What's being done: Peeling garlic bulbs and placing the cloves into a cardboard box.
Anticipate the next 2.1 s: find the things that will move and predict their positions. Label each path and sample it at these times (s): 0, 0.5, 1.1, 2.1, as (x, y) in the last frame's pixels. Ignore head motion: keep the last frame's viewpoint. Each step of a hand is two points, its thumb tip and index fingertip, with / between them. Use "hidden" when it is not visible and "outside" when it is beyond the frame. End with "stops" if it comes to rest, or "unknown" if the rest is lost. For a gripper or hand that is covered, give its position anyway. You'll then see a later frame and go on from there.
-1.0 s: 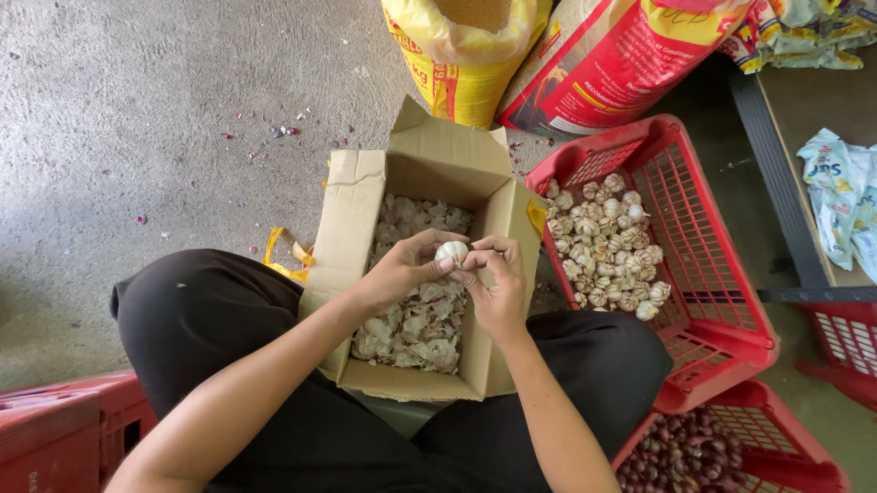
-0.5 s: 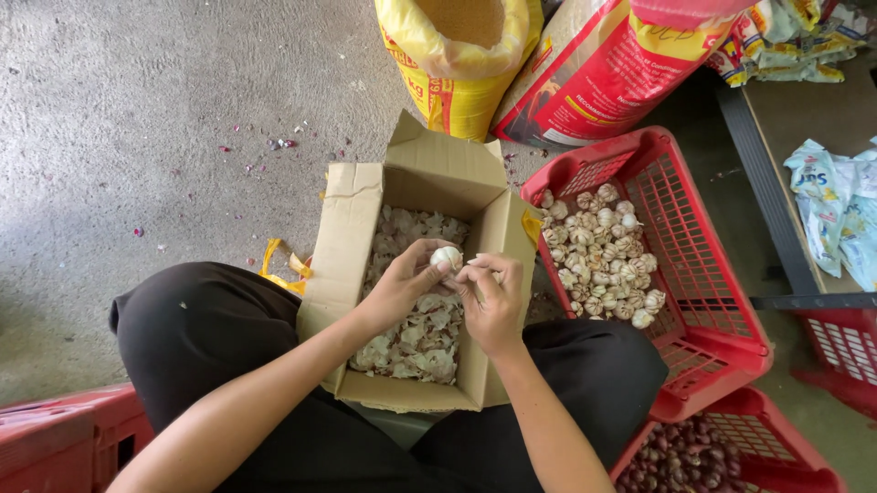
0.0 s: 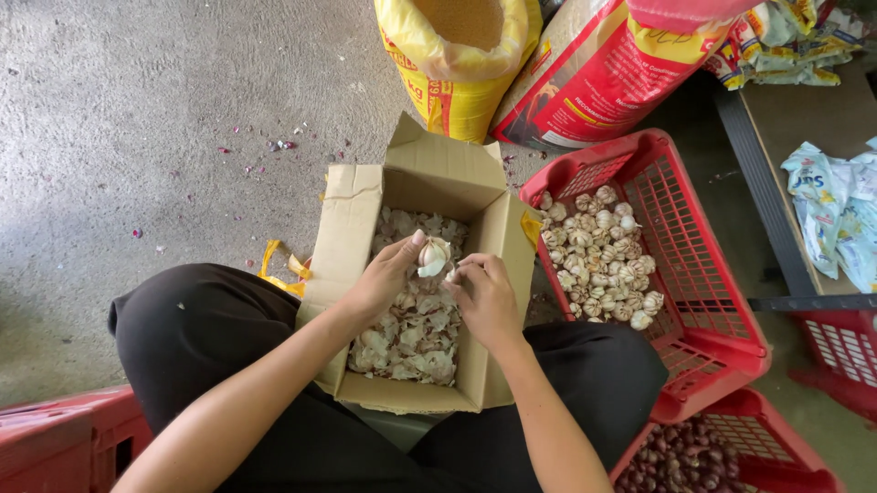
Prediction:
white garlic bulb: (433, 255) (438, 267) (440, 273) (441, 263)
left hand: (418, 237)/(444, 249) (432, 244)/(449, 260) (429, 248)/(449, 269) (446, 260)/(451, 257)
right hand: (444, 282)/(459, 281) (438, 287)/(441, 290) (440, 287)/(455, 279) (443, 282)/(451, 283)

